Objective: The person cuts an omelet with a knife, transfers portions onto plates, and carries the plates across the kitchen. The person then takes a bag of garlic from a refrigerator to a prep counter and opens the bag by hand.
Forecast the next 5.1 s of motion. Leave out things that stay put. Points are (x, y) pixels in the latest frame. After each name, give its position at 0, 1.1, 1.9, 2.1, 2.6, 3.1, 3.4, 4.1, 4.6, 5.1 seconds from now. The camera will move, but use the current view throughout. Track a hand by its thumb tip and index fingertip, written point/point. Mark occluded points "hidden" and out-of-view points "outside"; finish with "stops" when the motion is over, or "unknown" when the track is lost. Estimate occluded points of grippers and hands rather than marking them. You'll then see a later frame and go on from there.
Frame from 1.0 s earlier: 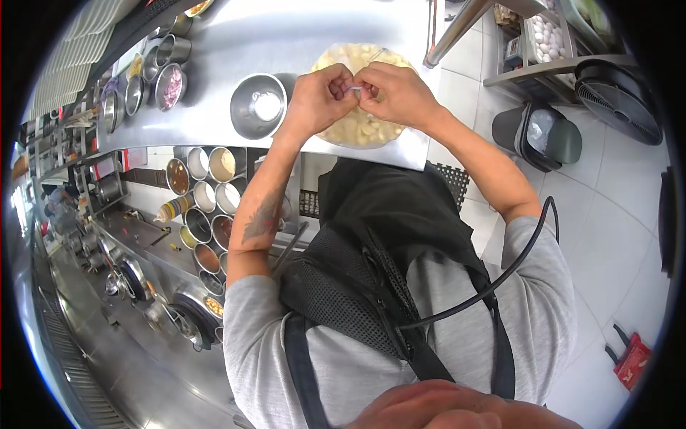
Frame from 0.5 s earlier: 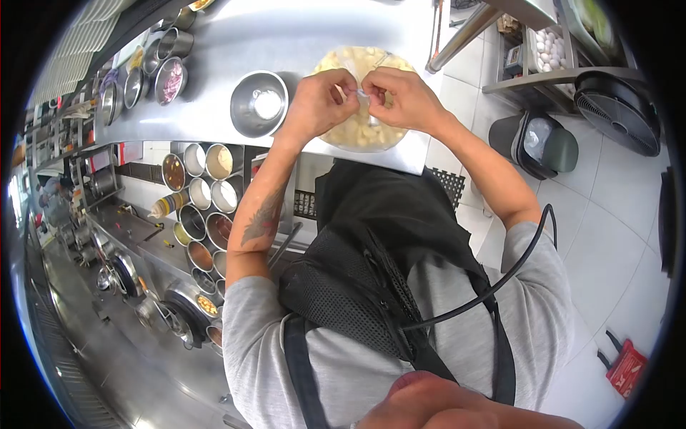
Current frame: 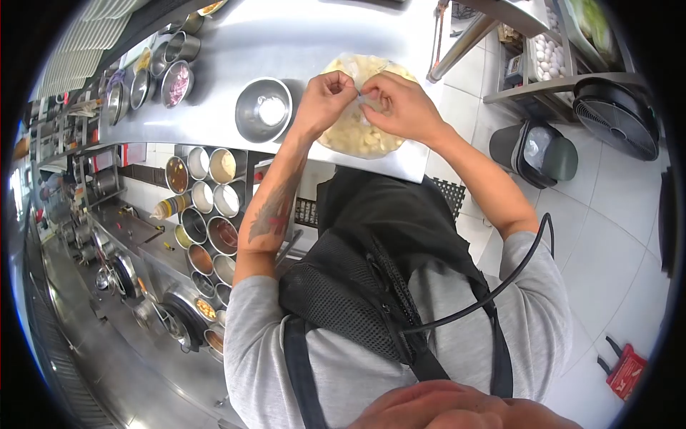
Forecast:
left hand: (357, 88)/(351, 93) (343, 85)/(338, 80) (345, 118)/(340, 105) (356, 117)/(354, 102) (362, 104)/(359, 101) (354, 97)/(352, 100) (356, 103)/(350, 90) (355, 96)/(355, 92) (353, 99)/(354, 92) (365, 104)/(362, 99)
right hand: (371, 104)/(370, 98) (375, 121)/(376, 117) (385, 108)/(379, 104) (388, 111)/(385, 107) (387, 82)/(383, 78) (371, 101)/(371, 89) (368, 100)/(369, 93) (371, 96)/(370, 95) (370, 103)/(375, 101) (371, 102)/(379, 99)

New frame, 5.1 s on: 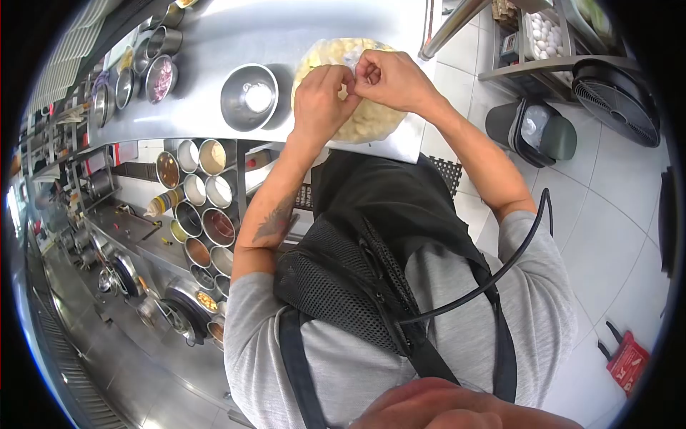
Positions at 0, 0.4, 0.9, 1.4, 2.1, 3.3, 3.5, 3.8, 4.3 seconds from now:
clear plastic bag of peeled garlic: (357, 101) (357, 98) (358, 104) (359, 105) (357, 100) (335, 127) (331, 89) (284, 134) (282, 162)
stainless steel mixing bowl: (250, 98) (250, 98) (250, 98) (250, 98) (250, 98) (250, 98) (256, 93) (183, 80) (364, 55)
left hand: (353, 85)/(349, 80) (352, 89)/(346, 84) (355, 90)/(352, 83) (347, 92)/(344, 87) (339, 104)/(344, 93) (282, 135)/(283, 133) (293, 141)/(304, 148) (234, 131)/(252, 121) (257, 83)/(276, 89)
right hand: (359, 82)/(368, 79) (360, 81)/(368, 75) (361, 85)/(368, 81) (355, 81)/(361, 72) (361, 86)/(367, 79) (246, 127)/(234, 108) (265, 75)/(273, 57) (232, 43)/(205, 7) (390, 60)/(397, 53)

